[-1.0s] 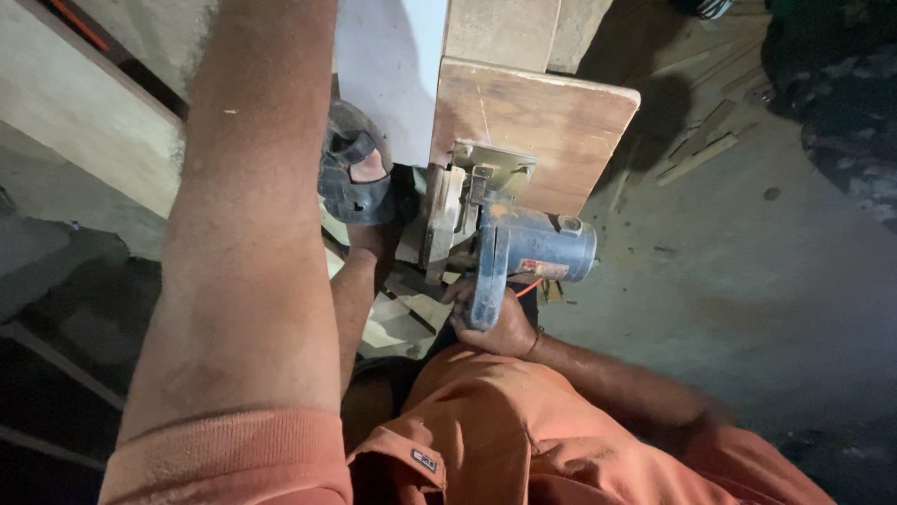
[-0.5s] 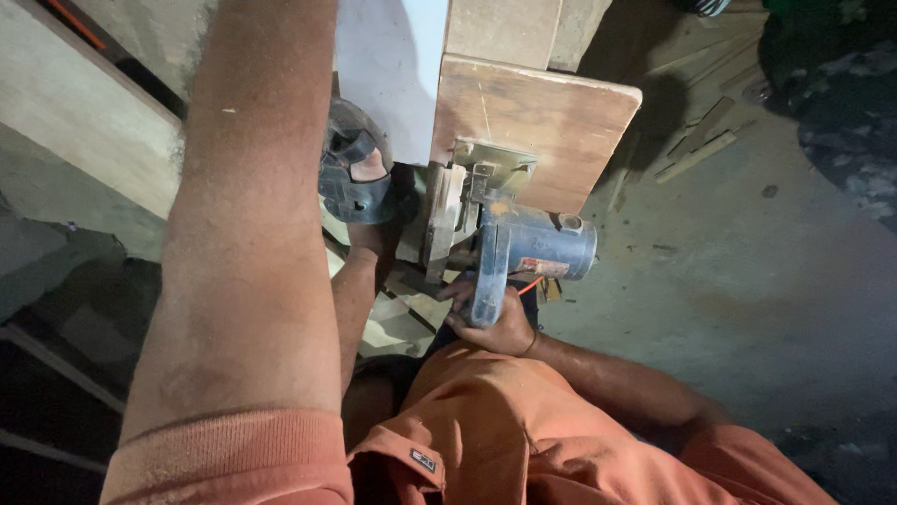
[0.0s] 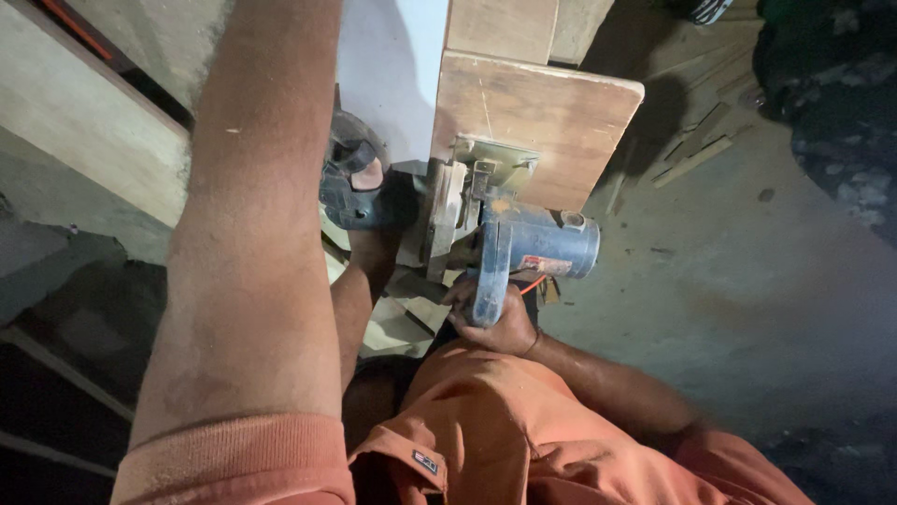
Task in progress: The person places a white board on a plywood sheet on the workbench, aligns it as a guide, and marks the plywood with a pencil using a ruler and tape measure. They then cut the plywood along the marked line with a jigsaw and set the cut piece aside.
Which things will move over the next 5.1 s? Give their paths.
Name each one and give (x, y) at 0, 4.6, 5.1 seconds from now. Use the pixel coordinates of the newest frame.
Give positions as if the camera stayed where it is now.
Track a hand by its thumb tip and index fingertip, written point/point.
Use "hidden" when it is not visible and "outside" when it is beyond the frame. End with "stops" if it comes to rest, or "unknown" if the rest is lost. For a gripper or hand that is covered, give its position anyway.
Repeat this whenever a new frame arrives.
blue circular saw with wooden base plate: (510, 206) (494, 271) (496, 287)
right hand: (454, 316)/(454, 303) (477, 272)/(482, 263) (514, 319)/(520, 284)

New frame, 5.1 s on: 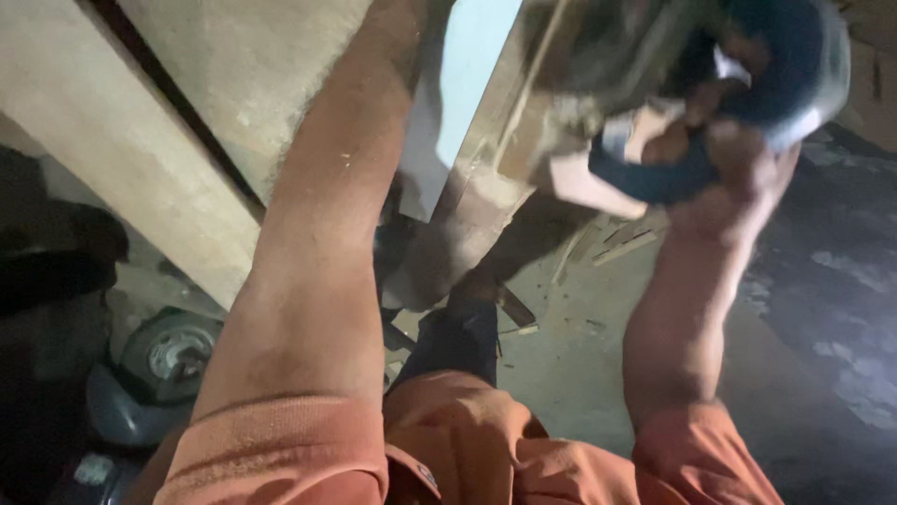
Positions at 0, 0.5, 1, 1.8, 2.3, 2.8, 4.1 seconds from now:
blue circular saw with wooden base plate: (680, 77) (774, 232) outside outside outside hidden outside
right hand: (718, 134)/(736, 66) (818, 263)/(836, 211) outside outside outside unknown

